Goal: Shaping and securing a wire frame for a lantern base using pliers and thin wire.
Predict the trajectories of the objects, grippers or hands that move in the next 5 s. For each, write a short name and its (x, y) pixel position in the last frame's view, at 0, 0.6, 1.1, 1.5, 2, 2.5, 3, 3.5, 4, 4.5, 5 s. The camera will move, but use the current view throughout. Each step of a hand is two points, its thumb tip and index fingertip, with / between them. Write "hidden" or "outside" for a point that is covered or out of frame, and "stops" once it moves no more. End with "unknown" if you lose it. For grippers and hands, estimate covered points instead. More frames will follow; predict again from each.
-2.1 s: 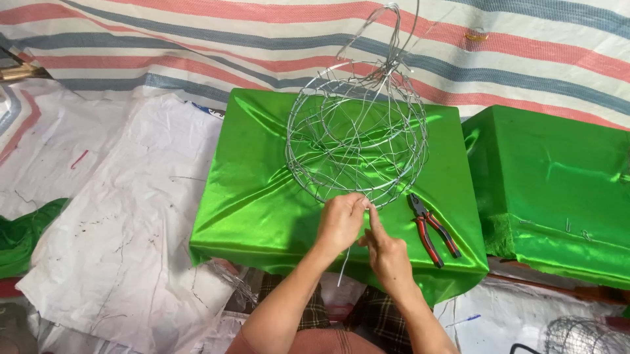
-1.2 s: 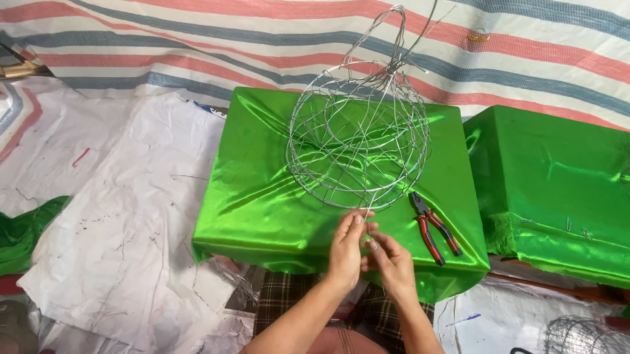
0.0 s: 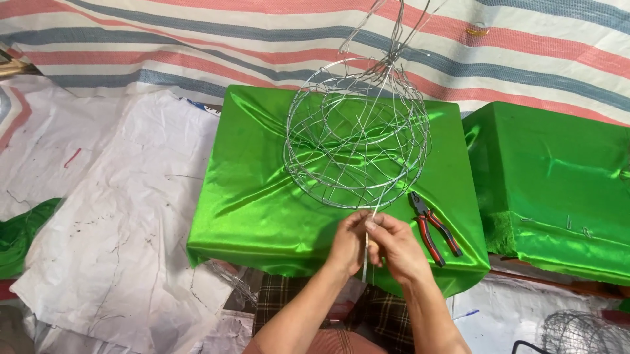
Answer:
thin silver wire piece: (372, 218) (374, 214) (370, 207) (380, 205) (392, 205) (395, 204) (400, 199) (428, 171) (510, 220) (299, 259) (325, 267)
left hand: (373, 216)/(375, 214) (369, 211)/(375, 213) (360, 209)/(366, 210) (369, 210)/(376, 214) (382, 219)/(388, 221) (390, 224)/(396, 225) (395, 213)/(401, 199) (404, 225)/(394, 193) (324, 255)/(307, 232) (293, 271)/(306, 274) (309, 280)/(320, 284)
right hand: (371, 224)/(367, 225) (394, 219)/(382, 214) (459, 196)/(442, 193) (461, 171)/(448, 159) (436, 194)/(453, 171) (403, 173)/(403, 169) (402, 176)/(408, 174) (429, 161)/(435, 166) (514, 227)/(524, 222) (427, 236)/(440, 235) (441, 236)/(442, 236)

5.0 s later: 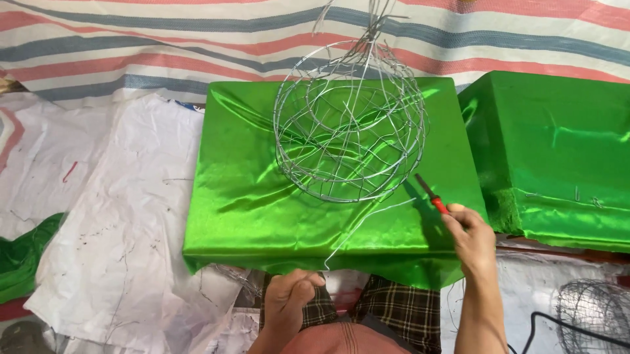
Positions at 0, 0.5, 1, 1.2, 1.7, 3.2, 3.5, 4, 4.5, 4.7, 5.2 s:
thin silver wire piece: (326, 267) (349, 254) (354, 260) (358, 262) (358, 262) (362, 269) (364, 273) (363, 281) (359, 275) (365, 287) (368, 282)
red and black pliers: (437, 202) (379, 289) (377, 287) (379, 290) (376, 291) (381, 292) (386, 294) (390, 296) (388, 311) (393, 316) (390, 310)
left hand: (311, 283)/(323, 286) (333, 270)/(343, 273) (337, 273)/(345, 287) (339, 270)/(344, 288) (340, 272)/(348, 284) (351, 278)/(359, 277) (351, 276)/(357, 283) (351, 287)/(356, 298) (346, 285)/(351, 293) (352, 292)/(357, 302) (357, 286)/(360, 295)
right hand: (447, 219)/(448, 219) (374, 327)/(358, 307) (370, 321)/(354, 295) (372, 325)/(355, 297) (375, 334)/(374, 332) (379, 306)/(369, 292) (381, 300)/(376, 284) (388, 306)/(386, 294) (386, 342)/(375, 331) outside/(378, 345) outside/(383, 344)

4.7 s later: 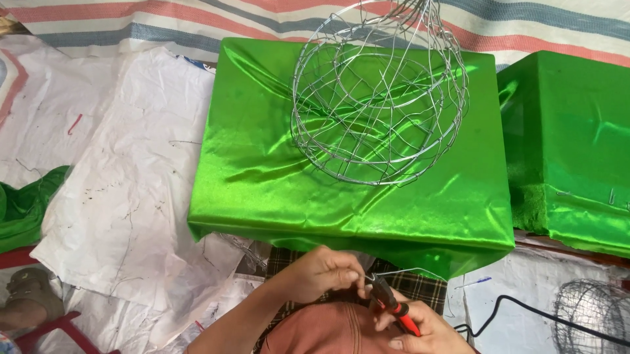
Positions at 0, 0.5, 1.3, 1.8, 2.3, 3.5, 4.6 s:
thin silver wire piece: (372, 276) (375, 271) (374, 262) (364, 248) (367, 251) (364, 252) (359, 260)
red and black pliers: (397, 307) (394, 300) (396, 291) (387, 290) (388, 289) (393, 302) (380, 296)
left hand: (358, 281)/(362, 291) (363, 274)/(366, 284) (366, 269)/(373, 273) (353, 256)/(359, 250) (363, 259)/(367, 253) (351, 266)/(359, 255) (349, 272)/(354, 276)
right hand: (391, 348)/(380, 335) (389, 345)/(384, 333) (388, 312)/(380, 305) (377, 329)/(362, 309) (380, 331)/(370, 318) (388, 338)/(375, 323) (372, 327)/(361, 305)

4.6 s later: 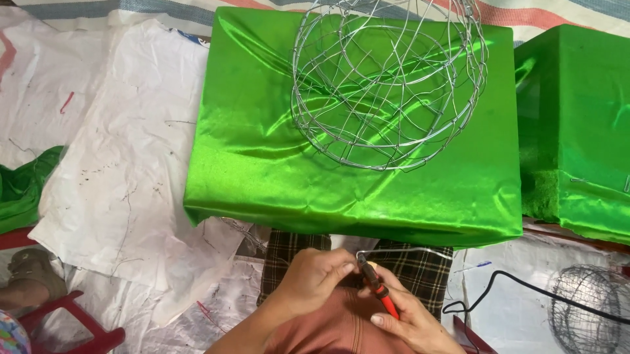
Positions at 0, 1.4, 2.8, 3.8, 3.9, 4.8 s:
thin silver wire piece: (360, 254) (362, 272) (366, 263) (360, 252) stops
left hand: (350, 267)/(355, 271) (356, 280)/(359, 293) (361, 272)/(366, 281) (343, 254)/(352, 252) (344, 255)/(353, 254) (356, 266)/(361, 262)
right hand: (372, 321)/(361, 299) (375, 326)/(373, 321) (370, 306)/(375, 267) (393, 325)/(370, 285) (392, 323)/(383, 311) (391, 311)/(379, 298)

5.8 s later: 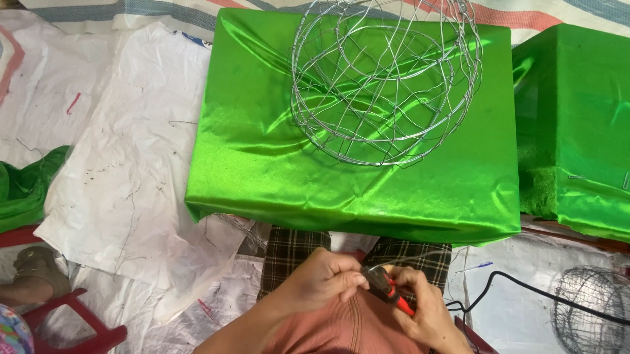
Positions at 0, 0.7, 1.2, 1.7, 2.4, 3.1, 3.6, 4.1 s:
thin silver wire piece: (368, 269) (363, 254) (359, 246) (359, 247) (365, 253) (365, 261) stops
red and black pliers: (393, 292) (387, 280) (390, 278) (391, 279) (390, 285) (392, 292) (392, 289) (393, 286)
left hand: (362, 280)/(365, 289) (358, 261)/(352, 278) (349, 256)/(355, 250) (348, 255)/(352, 248) (360, 262)/(359, 268) (361, 271)/(362, 276) (361, 272)/(362, 279) (359, 269)/(367, 272)
right hand: (398, 307)/(400, 282) (389, 293)/(397, 263) (382, 312)/(379, 300) (383, 313)/(381, 302) (385, 312)/(384, 306) (389, 316)/(388, 307) (395, 296)/(390, 284) (388, 310)/(385, 302)

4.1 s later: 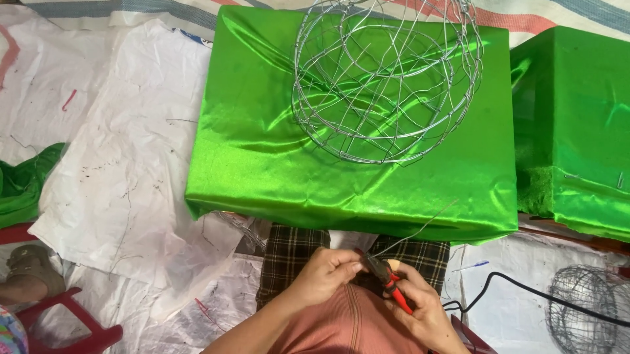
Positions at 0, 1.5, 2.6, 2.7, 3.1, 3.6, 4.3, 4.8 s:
thin silver wire piece: (365, 259) (372, 256) (370, 252) (371, 252) (364, 248) (360, 258) (352, 251) (354, 229)
red and black pliers: (392, 283) (397, 283) (397, 277) (394, 279) (409, 279) (403, 281) (400, 277) (402, 257)
left hand: (359, 267)/(367, 270) (363, 266)/(373, 263) (364, 261)/(371, 237) (367, 259)/(371, 251) (343, 250)/(352, 253) (348, 265)/(355, 272) (339, 262)/(345, 259) (343, 242)/(350, 232)
right hand: (387, 307)/(384, 299) (392, 308)/(391, 304) (386, 304)/(386, 294) (384, 307)/(384, 296) (397, 309)/(395, 295) (394, 296)/(394, 284) (392, 303)/(392, 283) (394, 288)/(390, 275)

